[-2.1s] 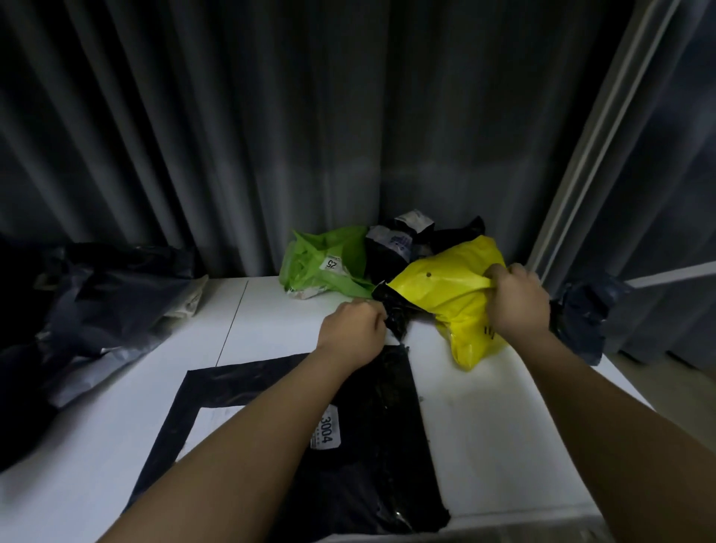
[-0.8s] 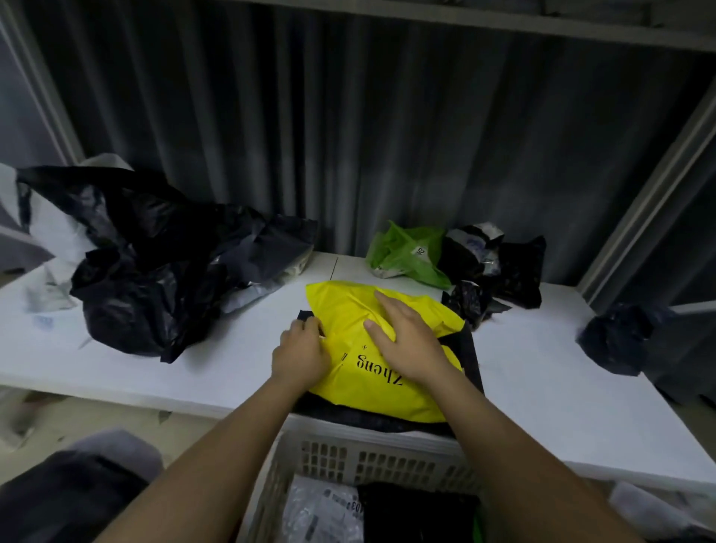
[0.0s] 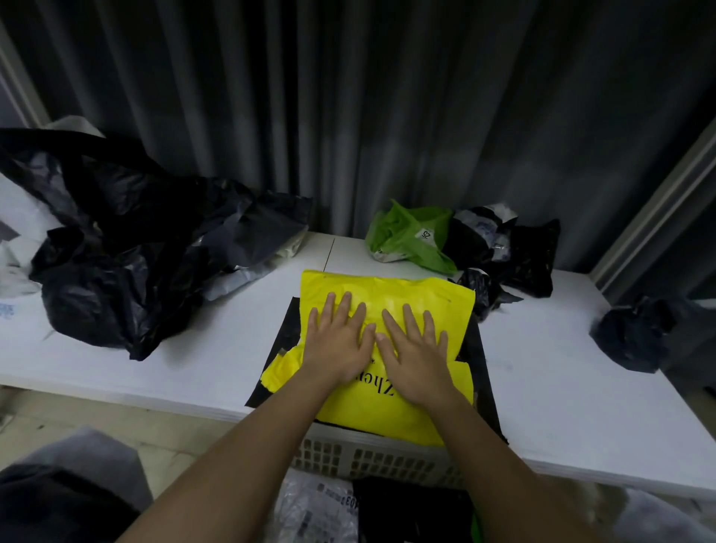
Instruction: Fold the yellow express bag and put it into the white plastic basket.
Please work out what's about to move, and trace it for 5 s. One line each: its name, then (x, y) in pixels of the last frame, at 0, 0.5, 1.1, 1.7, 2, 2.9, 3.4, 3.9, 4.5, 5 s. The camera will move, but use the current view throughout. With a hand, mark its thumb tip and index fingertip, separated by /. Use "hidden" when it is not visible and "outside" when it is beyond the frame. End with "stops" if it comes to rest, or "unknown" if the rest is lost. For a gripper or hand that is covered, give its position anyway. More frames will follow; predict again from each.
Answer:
yellow express bag: (378, 353) (376, 357) (374, 360) (378, 360) (382, 353) (399, 303) (388, 318) (372, 345) (384, 367) (373, 371)
left hand: (370, 323)/(363, 299) (369, 339)/(362, 308) (367, 349)/(359, 319) (330, 360)/(288, 340) (304, 348)/(305, 314) (315, 199)/(252, 140) (273, 214)/(278, 230) (304, 244)/(306, 230) (333, 245)/(310, 233) (360, 336)/(350, 312)
right hand: (379, 335)/(383, 308) (375, 347)/(383, 314) (370, 353)/(381, 321) (407, 357)/(425, 327) (411, 361)/(421, 326) (484, 228)/(472, 234) (512, 244)/(504, 255) (466, 270)/(463, 267) (462, 257)/(470, 250) (364, 340)/(376, 309)

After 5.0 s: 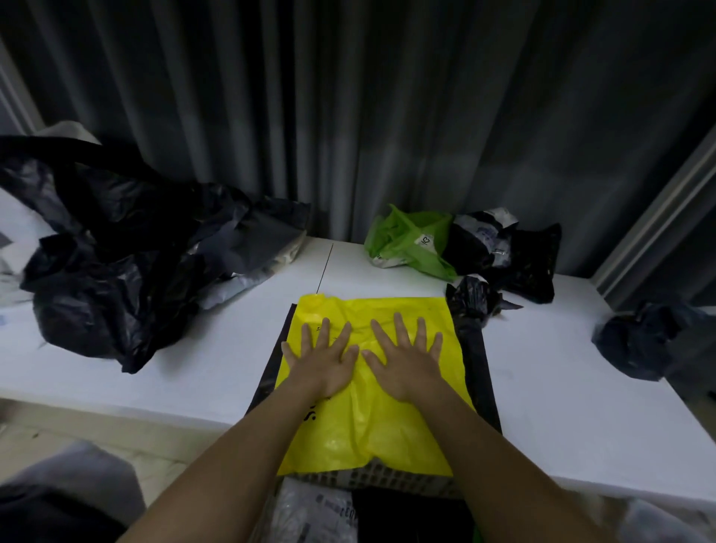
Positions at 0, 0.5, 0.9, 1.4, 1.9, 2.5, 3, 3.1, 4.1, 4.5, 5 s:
yellow express bag: (371, 381) (369, 382) (370, 381) (372, 380) (371, 379) (367, 370) (365, 367) (365, 365) (366, 370) (368, 372) (371, 376)
left hand: (358, 345)/(348, 320) (364, 358)/(355, 324) (364, 361)/(354, 326) (363, 361)/(352, 331) (312, 456)/(326, 388) (331, 409)/(334, 369) (360, 370)/(349, 331) (360, 371)/(349, 331) (356, 344)/(344, 336) (353, 336)/(348, 303) (354, 335)/(336, 303)
right hand: (362, 349)/(374, 318) (365, 359)/(371, 325) (364, 363)/(371, 328) (367, 362)/(370, 330) (426, 481)/(407, 448) (387, 424)/(411, 425) (361, 377)/(375, 336) (363, 378)/(375, 337) (364, 353)/(373, 323) (348, 345)/(357, 309) (349, 343)/(360, 312)

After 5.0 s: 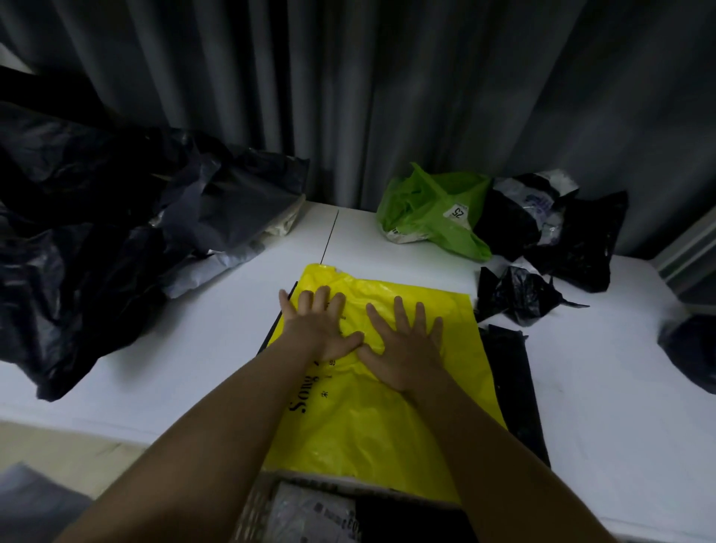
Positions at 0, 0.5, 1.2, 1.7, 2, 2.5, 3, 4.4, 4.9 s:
yellow express bag: (383, 383) (381, 381) (373, 381) (376, 378) (378, 378) (384, 375) (423, 331) (385, 392) (388, 399)
large dark express bag: (515, 386) (515, 386) (515, 386) (515, 386) (515, 386) (515, 386) (515, 386) (515, 386) (519, 350)
left hand: (363, 332)/(341, 289) (366, 331)/(341, 277) (364, 389)/(351, 334) (365, 387)/(355, 335) (355, 365)/(322, 320) (268, 381)/(278, 347) (290, 388)/(324, 337) (405, 405)/(383, 346) (285, 376)/(267, 353)
right hand: (356, 343)/(370, 302) (358, 343)/(381, 299) (357, 359)/(373, 322) (362, 424)/(376, 363) (359, 420)/(378, 361) (382, 477)/(367, 465) (540, 321)/(499, 318) (402, 405)/(414, 351) (490, 384)/(521, 355)

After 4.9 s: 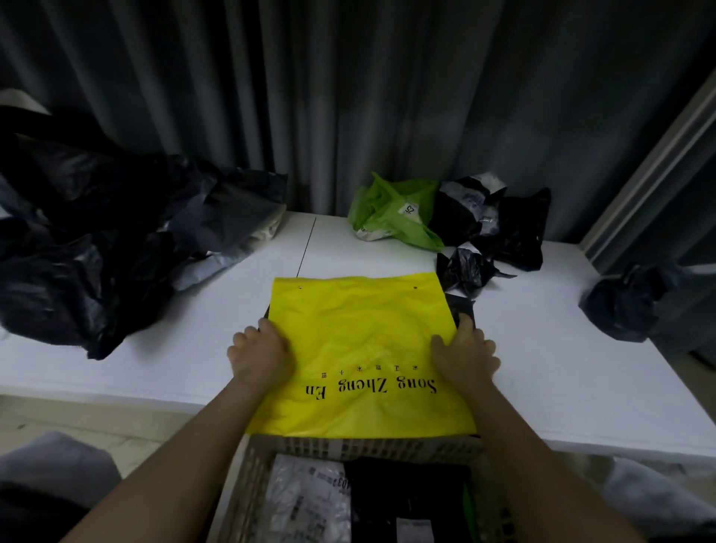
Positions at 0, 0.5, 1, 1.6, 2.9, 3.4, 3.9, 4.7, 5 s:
yellow express bag: (360, 356) (370, 351) (343, 353) (330, 354) outside outside outside outside (417, 501)
large dark express bag: (461, 311) (471, 322) (446, 346) (322, 208) (417, 440) (421, 452) (379, 471) hidden hidden
left hand: (277, 344)/(261, 328) (292, 328)/(262, 318) (252, 306)/(246, 302) (259, 246)/(280, 223) (345, 512)/(343, 500) (367, 518)/(355, 504) outside/(415, 540) outside/(381, 500) (377, 529)/(377, 512)
right hand: (439, 337)/(463, 316) (447, 337)/(490, 330) (418, 359)/(458, 320) (388, 318)/(390, 297) (466, 541)/(473, 511) (461, 507)/(478, 462) outside/(408, 520) outside/(404, 524) (417, 537)/(410, 513)

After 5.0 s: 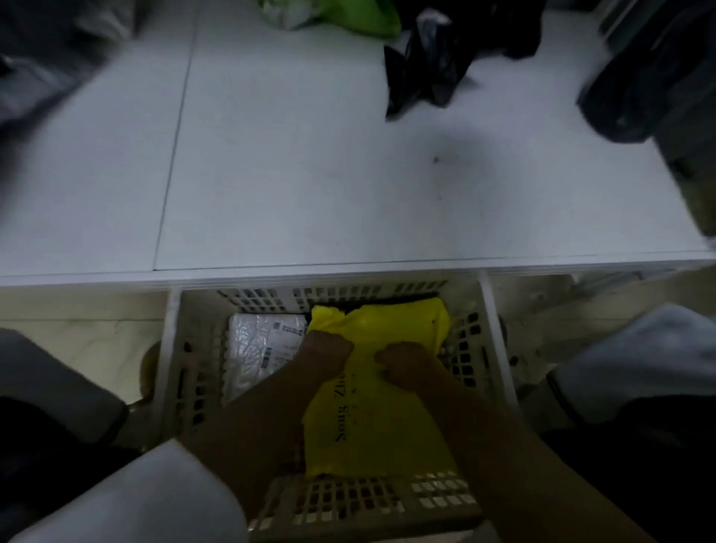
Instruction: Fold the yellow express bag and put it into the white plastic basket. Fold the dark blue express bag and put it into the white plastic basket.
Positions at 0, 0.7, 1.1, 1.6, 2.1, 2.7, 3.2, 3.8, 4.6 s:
small dark express bag with white label: (428, 62) (428, 62) (428, 56) (416, 64) (299, 113) (275, 152) (286, 162) (295, 193) (290, 194)
left hand: (338, 364)/(338, 350) (303, 165)/(299, 128) (339, 15)/outside (349, 76)/(348, 56) (244, 96)/(236, 109) (195, 112)/(206, 114) (173, 123)/(198, 137) (185, 123)/(175, 126) (280, 185)/(270, 139)
right hand: (377, 364)/(372, 345) (373, 214)/(374, 208) (464, 75)/(458, 48) (471, 58)/(467, 58) (353, 124)/(348, 105) (311, 96)/(304, 114) (339, 116)/(350, 140) (372, 134)/(388, 131) (272, 190)/(282, 143)

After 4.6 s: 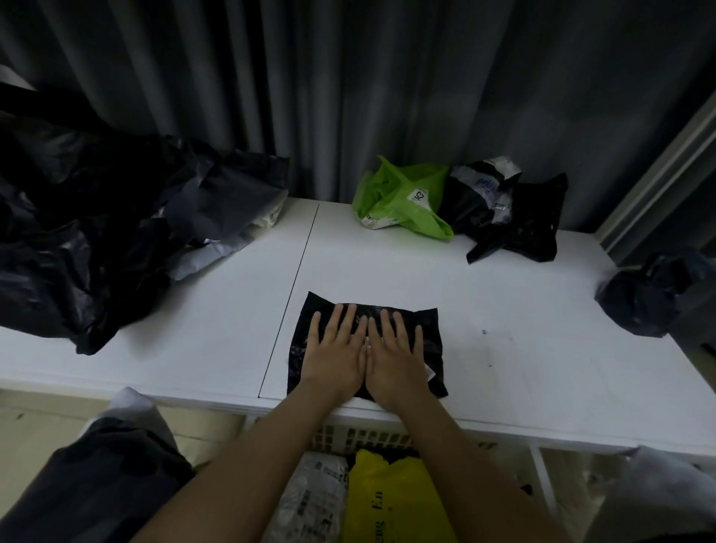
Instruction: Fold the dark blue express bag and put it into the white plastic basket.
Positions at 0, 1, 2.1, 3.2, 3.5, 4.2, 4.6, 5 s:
small dark express bag with white label: (366, 347) (368, 348) (376, 350) (379, 357) (376, 349) (378, 352) (377, 352) (379, 365)
left hand: (365, 343)/(361, 308) (366, 346)/(361, 315) (341, 332)/(326, 336) (333, 361)/(327, 356) (374, 329)/(367, 298) (375, 340)/(374, 308) (374, 342)/(374, 310) (337, 345)/(303, 311)
right hand: (367, 349)/(369, 311) (369, 351)/(373, 315) (411, 363)/(417, 359) (423, 359)/(424, 355) (378, 343)/(385, 308) (375, 353)/(383, 311) (374, 354)/(381, 314) (368, 366)/(395, 331)

